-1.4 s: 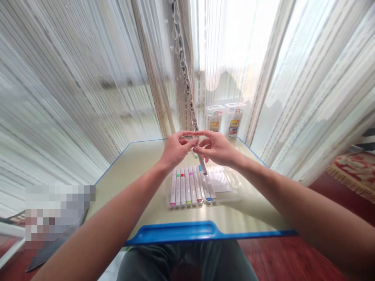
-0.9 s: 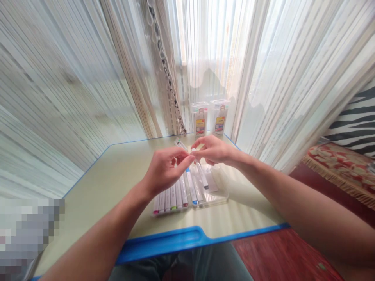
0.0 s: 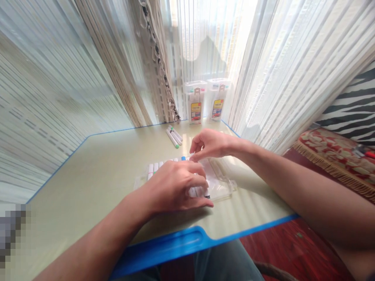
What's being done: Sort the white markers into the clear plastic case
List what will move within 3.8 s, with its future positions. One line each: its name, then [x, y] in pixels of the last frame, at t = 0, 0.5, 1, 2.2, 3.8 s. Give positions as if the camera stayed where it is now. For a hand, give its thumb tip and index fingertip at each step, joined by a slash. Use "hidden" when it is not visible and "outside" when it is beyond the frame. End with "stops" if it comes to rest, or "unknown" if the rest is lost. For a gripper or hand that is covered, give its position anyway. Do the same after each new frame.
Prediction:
white marker with green end: [172, 139] [172, 139] [172, 139] [166, 140] [179, 148]
left hand: [211, 206]/[205, 194] [212, 205]/[207, 192] [209, 204]/[204, 195] [146, 141]/[149, 148] [177, 142]/[179, 147]
right hand: [190, 163]/[193, 158] [192, 162]/[194, 157] [195, 163]/[193, 158] [174, 147]/[177, 147] unknown

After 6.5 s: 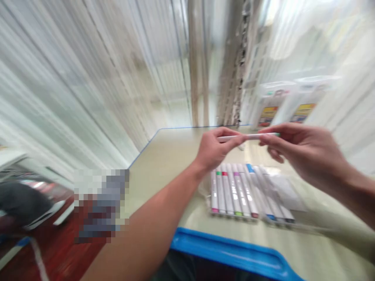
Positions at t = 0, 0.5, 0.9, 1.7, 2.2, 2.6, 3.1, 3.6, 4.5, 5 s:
white marker with green end: [248, 137] [251, 129] [250, 133] [255, 136] [268, 139] [261, 136] [253, 131] [251, 133] [253, 139] [253, 129]
left hand: [255, 138]/[244, 141] [238, 127]/[237, 129] [249, 134]/[240, 134] [246, 135]/[247, 137] [260, 142]/[263, 140] [248, 134]/[250, 135] [236, 128]/[238, 130] [243, 132]/[241, 132] [258, 142]/[248, 141] [235, 129]/[241, 128]
right hand: [264, 139]/[262, 135] [275, 125]/[262, 126] [267, 131]/[264, 132] [264, 133]/[265, 137] [254, 143]/[265, 145] [260, 136]/[261, 139] [272, 129]/[257, 129] [267, 131]/[256, 131] [260, 140]/[260, 141] [275, 127]/[262, 127]

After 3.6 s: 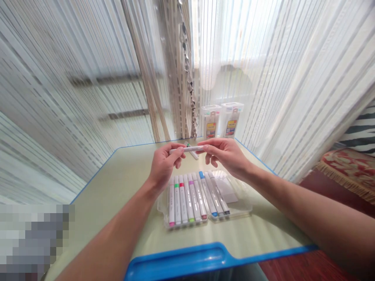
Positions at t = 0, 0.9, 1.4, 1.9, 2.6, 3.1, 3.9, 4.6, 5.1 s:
white marker with green end: [192, 149] [194, 154] [194, 145] [192, 144] [195, 144] [193, 143] stops
left hand: [186, 149]/[186, 149] [197, 156]/[193, 155] [179, 147]/[186, 145] [173, 147]/[180, 144] [184, 147]/[186, 141] [177, 144]/[182, 141] [180, 146]/[179, 145] [183, 146]/[182, 143] [180, 143]/[184, 141]
right hand: [200, 147]/[196, 147] [196, 155]/[200, 154] [208, 142]/[200, 143] [209, 142]/[203, 142] [211, 141]/[207, 140] [209, 140]/[206, 140] [204, 143]/[202, 139] [205, 142]/[203, 136] [207, 138]/[206, 137]

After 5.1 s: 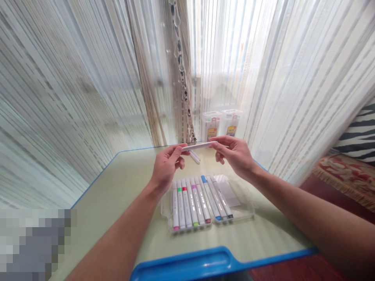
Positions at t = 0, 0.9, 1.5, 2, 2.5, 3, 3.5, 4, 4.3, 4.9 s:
white marker with green end: [196, 146] [197, 151] [198, 151] [196, 148] [197, 151] [199, 160] [198, 154] [195, 150] [196, 150] [199, 160]
left hand: [184, 147]/[187, 146] [186, 149]/[190, 151] [191, 152]/[190, 153] [181, 151]/[185, 150] [192, 152]/[193, 152] [204, 162]/[202, 160] [192, 152]/[193, 155] [179, 151]/[185, 151] [186, 151]/[187, 152] [202, 160]/[199, 162]
right hand: [210, 144]/[208, 142] [210, 145]/[208, 147] [207, 147]/[206, 149] [210, 143]/[208, 145] [207, 146]/[207, 150] [200, 162]/[201, 161] [206, 149]/[205, 152] [209, 146]/[205, 146] [208, 146]/[207, 147] [199, 162]/[200, 162]

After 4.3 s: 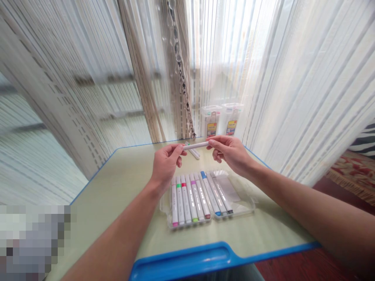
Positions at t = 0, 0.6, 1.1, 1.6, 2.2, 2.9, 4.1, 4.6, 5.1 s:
white marker with green end: [195, 145] [199, 156] [196, 150] [196, 146] [197, 144] [199, 155] [201, 148] [204, 150] [195, 143]
left hand: [185, 146]/[186, 148] [202, 156]/[198, 158] [193, 150]/[192, 153] [184, 144]/[187, 148] [183, 144]/[186, 146] [201, 155]/[197, 156] [191, 150]/[199, 146] [196, 154]/[203, 148] [186, 145]/[184, 143]
right hand: [208, 141]/[206, 142] [198, 157]/[199, 157] [205, 143]/[203, 146] [208, 139]/[207, 144] [209, 135]/[208, 146] [199, 157]/[202, 155] [213, 142]/[208, 143] [209, 144]/[208, 145] [209, 139]/[211, 143]

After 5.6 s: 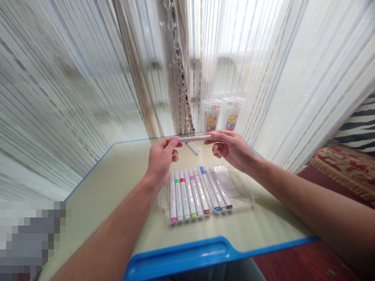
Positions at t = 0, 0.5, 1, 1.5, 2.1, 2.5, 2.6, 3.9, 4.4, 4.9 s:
white marker with green end: [195, 138] [186, 149] [187, 150] [188, 152] [199, 154] [203, 148] [207, 147] [230, 183] [231, 184] [231, 186]
left hand: [182, 137]/[180, 140] [178, 144]/[179, 140] [180, 146]/[180, 142] [181, 147]/[181, 142] [197, 148]/[193, 136] [200, 147]/[197, 138] [197, 143]/[195, 138] [236, 218]/[236, 204] [234, 214]/[239, 209] [235, 216]/[239, 212]
right hand: [210, 134]/[207, 137] [195, 164]/[186, 149] [197, 167]/[187, 150] [197, 164]/[187, 153] [194, 161]/[193, 151] [199, 151]/[198, 147] [201, 147]/[199, 140] [212, 166]/[214, 166] [215, 168]/[216, 168] [216, 169]/[217, 170]

